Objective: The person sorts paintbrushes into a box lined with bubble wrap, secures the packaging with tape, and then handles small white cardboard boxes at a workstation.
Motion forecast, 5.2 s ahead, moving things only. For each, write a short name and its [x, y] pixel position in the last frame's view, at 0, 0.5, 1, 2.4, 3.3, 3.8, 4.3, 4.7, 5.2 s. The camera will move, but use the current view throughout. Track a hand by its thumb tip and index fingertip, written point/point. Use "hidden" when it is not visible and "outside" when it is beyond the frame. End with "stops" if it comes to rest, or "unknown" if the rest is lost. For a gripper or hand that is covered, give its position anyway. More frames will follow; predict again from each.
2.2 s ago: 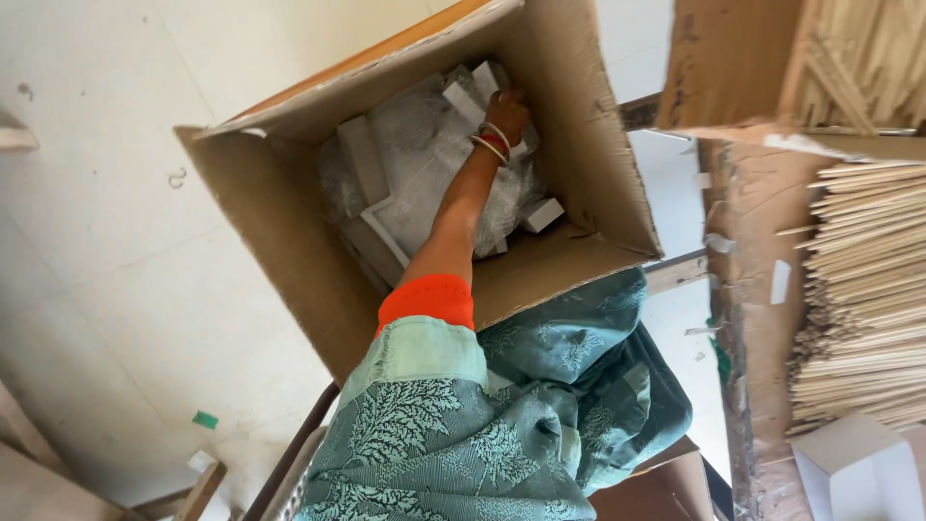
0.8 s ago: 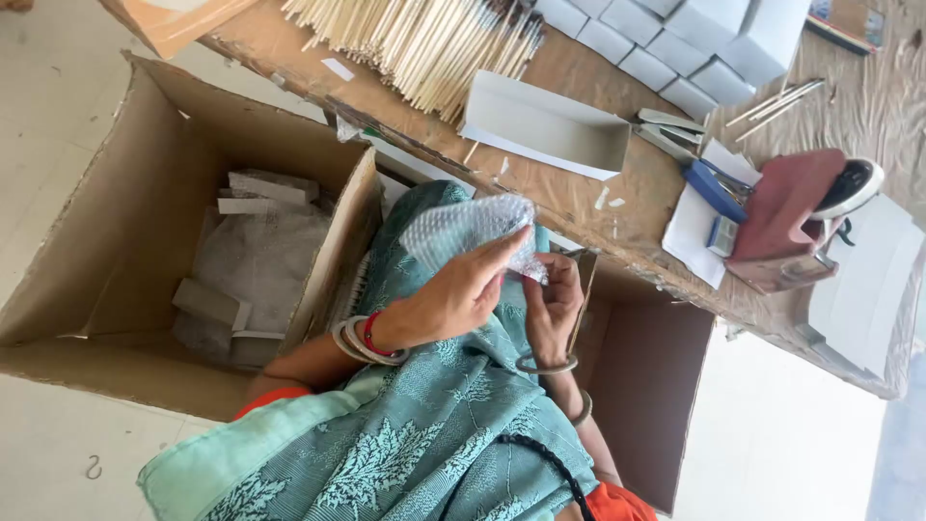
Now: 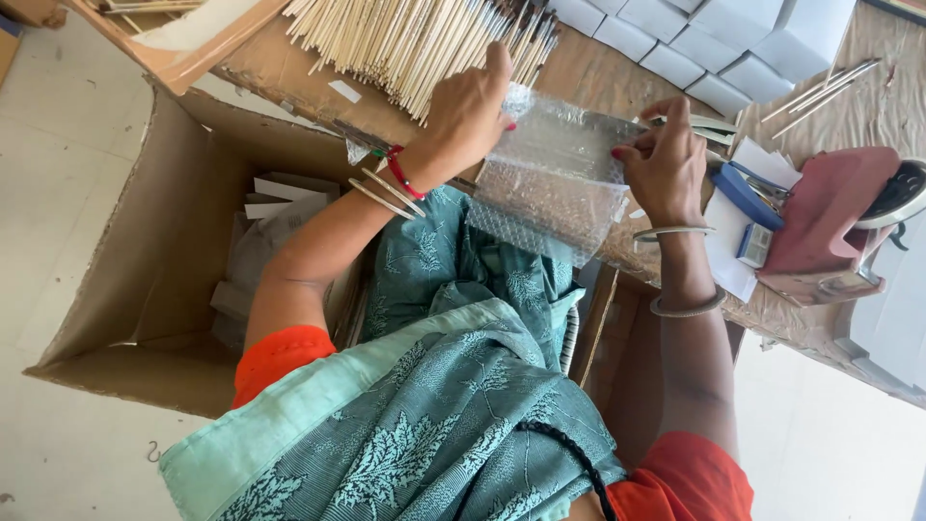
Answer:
bubble wrap sheet: [554, 174] [559, 188] [685, 89] [592, 189] stops
open white cardboard box: [567, 139] [577, 136] [725, 66] [601, 156] stops
white paper sheet: [728, 243] [728, 243] [728, 243] [728, 243] [775, 207] [700, 206] [600, 147] [620, 163] [633, 169]
left hand: [507, 91]/[500, 59] [535, 142]/[513, 144] [632, 66]/[646, 51] [619, 156]/[629, 145] [723, 243]/[717, 235] [696, 141]/[719, 126] [542, 111]/[536, 73] [591, 126]/[587, 134] [582, 159]/[591, 155]
right hand: [620, 145]/[653, 113] [613, 152]/[611, 151] [745, 126]/[729, 126] [737, 251]/[744, 247] [850, 228]/[841, 219] [711, 182]/[759, 149] [654, 168]/[669, 165] [642, 180]/[659, 174] [723, 249]/[757, 243]

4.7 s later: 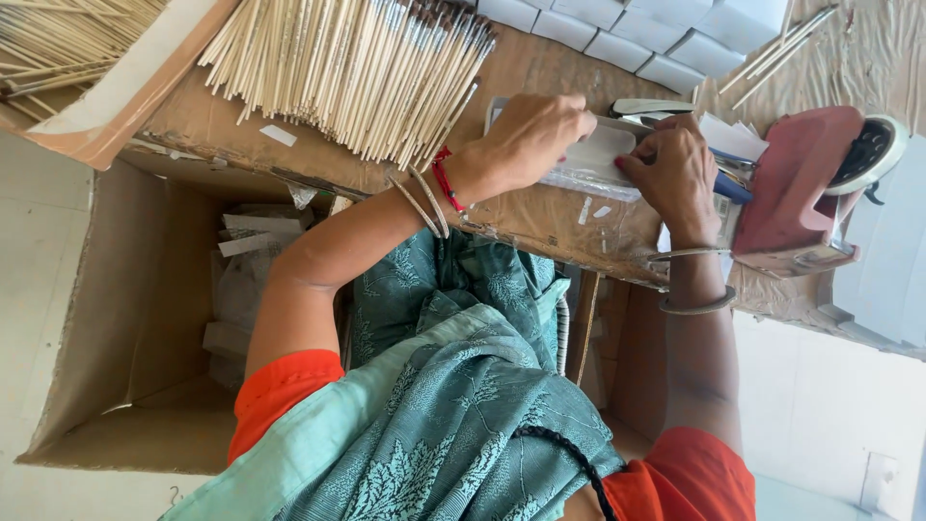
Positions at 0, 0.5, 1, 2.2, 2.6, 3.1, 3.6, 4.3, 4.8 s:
white paper sheet: [596, 151] [640, 153] [554, 176] stops
small blue and white staple box: hidden [754, 205] [559, 183] stops
large bundle of paintbrushes: hidden hidden hidden [402, 69] [497, 306] [506, 332] [503, 323] [520, 299] [524, 296]
left hand: [562, 114]/[559, 122] [559, 149]/[567, 143] [534, 115]/[540, 108] [442, 115]/[433, 93] [481, 363]/[488, 353] [514, 316]/[525, 272] [459, 300]/[467, 298] [472, 277]/[480, 282] [481, 274]/[485, 276]
right hand: [623, 162]/[639, 153] [715, 221]/[749, 210] [609, 177]/[640, 141] [537, 251]/[536, 243] [510, 342]/[506, 283] [484, 344]/[485, 329] [469, 352]/[469, 338] [483, 329]/[490, 306] [489, 323]/[489, 310]

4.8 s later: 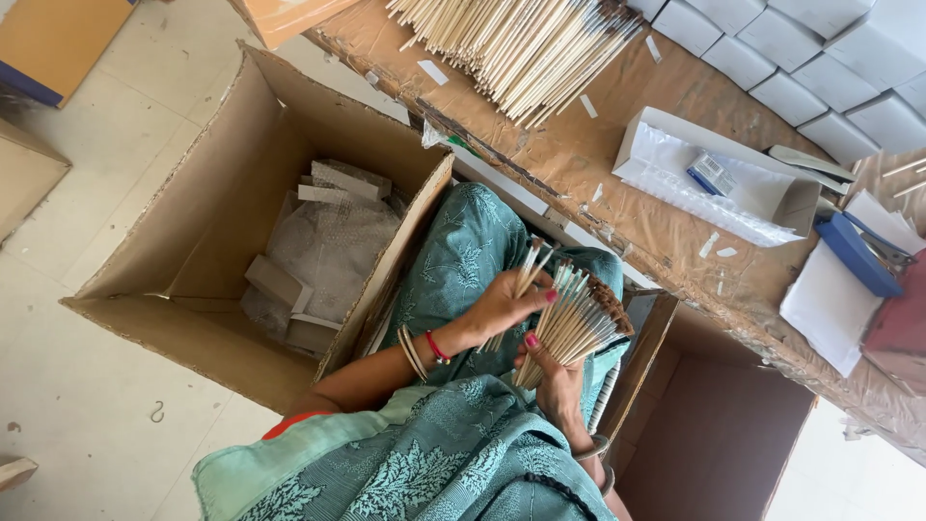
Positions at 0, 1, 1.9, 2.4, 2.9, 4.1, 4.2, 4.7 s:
small bunch of paintbrushes: [524, 282] [535, 288] [541, 55] [521, 62] [521, 54] [530, 81] [532, 75] outside
left hand: [544, 287]/[546, 292] [555, 298]/[546, 308] [516, 69]/[507, 67] [488, 62]/[493, 72] [496, 82]/[490, 88] [525, 65]/[524, 81] [518, 64]/[519, 81] outside

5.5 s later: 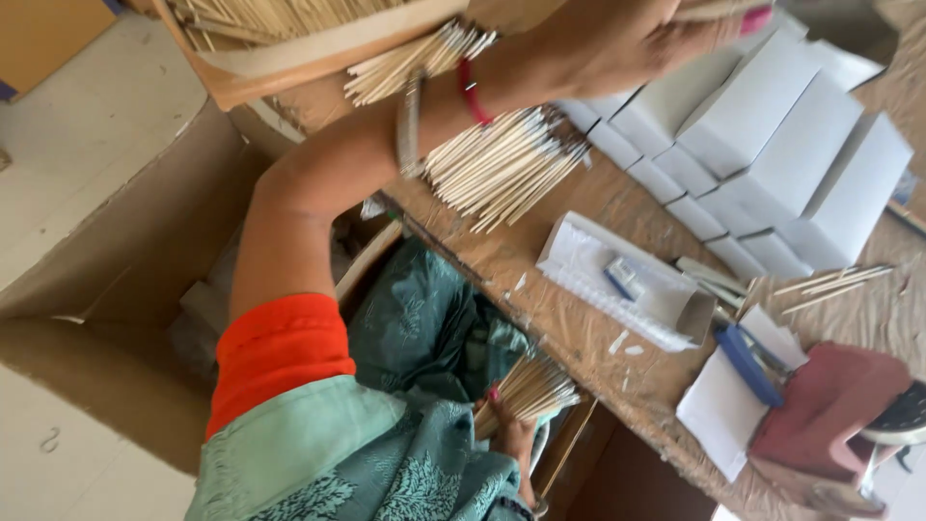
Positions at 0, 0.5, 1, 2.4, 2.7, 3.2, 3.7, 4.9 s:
large bundle of paintbrushes: [530, 392] [511, 392] [513, 404] [517, 416] [516, 416] [515, 417] [509, 421] hidden
bunch of paintbrushes: hidden [471, 350] [479, 351] [484, 359] [490, 361] [488, 353] [481, 343] [429, 314]
left hand: [719, 58]/[711, 43] [489, 368]/[490, 375] [494, 373]/[492, 374] [497, 370]/[486, 381] [504, 384]/[498, 383] [503, 379]/[498, 379] [496, 365]/[490, 366] [459, 318]/[451, 321]
right hand: [494, 399]/[500, 388] [473, 406]/[473, 396] [468, 410]/[464, 405] [476, 418]/[465, 414] [474, 419]/[464, 413] [471, 419]/[465, 408] [462, 425]/[463, 411] [754, 80]/[742, 64]

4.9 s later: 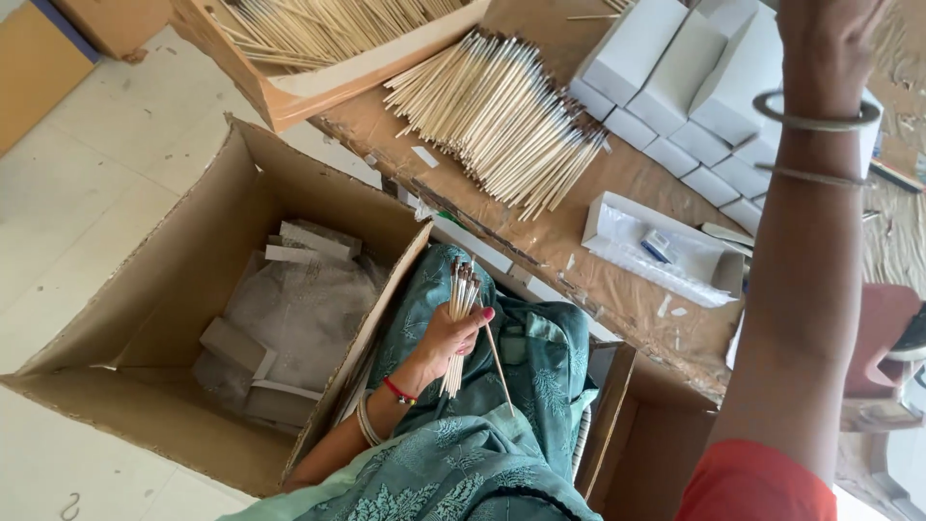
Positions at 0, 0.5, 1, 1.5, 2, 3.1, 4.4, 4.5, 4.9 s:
bunch of paintbrushes: [459, 316] [489, 343] [511, 342] [500, 347] [501, 338] [521, 357] [507, 357] [503, 353] [509, 359]
left hand: [490, 315]/[481, 319] [519, 349]/[508, 355] [529, 357]/[518, 367] [525, 352]/[518, 361] [533, 348]/[528, 331] [545, 372]/[541, 361] [538, 362]/[533, 351] [535, 360]/[529, 342] [538, 364]/[535, 354]
right hand: [775, 32]/[761, 16] [536, 419]/[530, 413] [519, 421]/[510, 416] [522, 415]/[512, 414] [524, 412]/[516, 409] [527, 412]/[521, 400] [528, 414]/[519, 407] [527, 413]/[513, 414] [529, 422]/[513, 426]

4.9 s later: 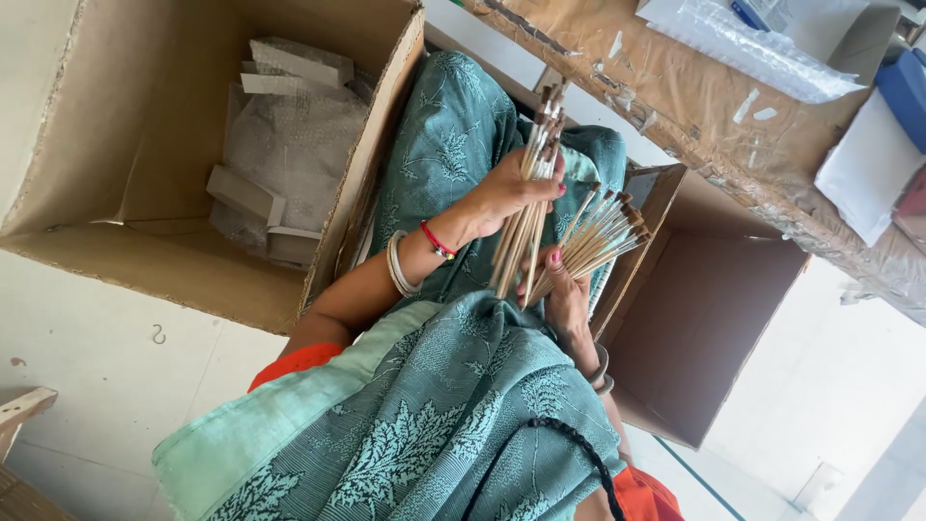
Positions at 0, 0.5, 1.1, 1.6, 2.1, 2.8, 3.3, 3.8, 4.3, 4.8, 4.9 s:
small blue and white staple box: [758, 10] [758, 10] [758, 10] [758, 10] [758, 10] hidden hidden outside [762, 39] outside outside
large bundle of paintbrushes: [593, 242] [593, 243] [579, 248] [589, 240] [615, 218] hidden hidden hidden hidden hidden hidden
bunch of paintbrushes: [531, 188] [544, 197] [489, 210] [516, 184] [498, 180] outside outside outside outside stops
left hand: [568, 193]/[566, 178] [585, 214]/[584, 185] [522, 231]/[518, 211] [549, 195]/[545, 186] [529, 190]/[530, 171] outside [809, 93]/[900, 10] outside [789, 58]/outside [470, 400]/[485, 405] [455, 398]/[464, 404]
right hand: [556, 256]/[537, 261] [558, 258]/[534, 265] [540, 268]/[534, 257] [557, 260]/[532, 263] [578, 228]/[561, 225] outside outside outside [791, 70]/outside outside outside

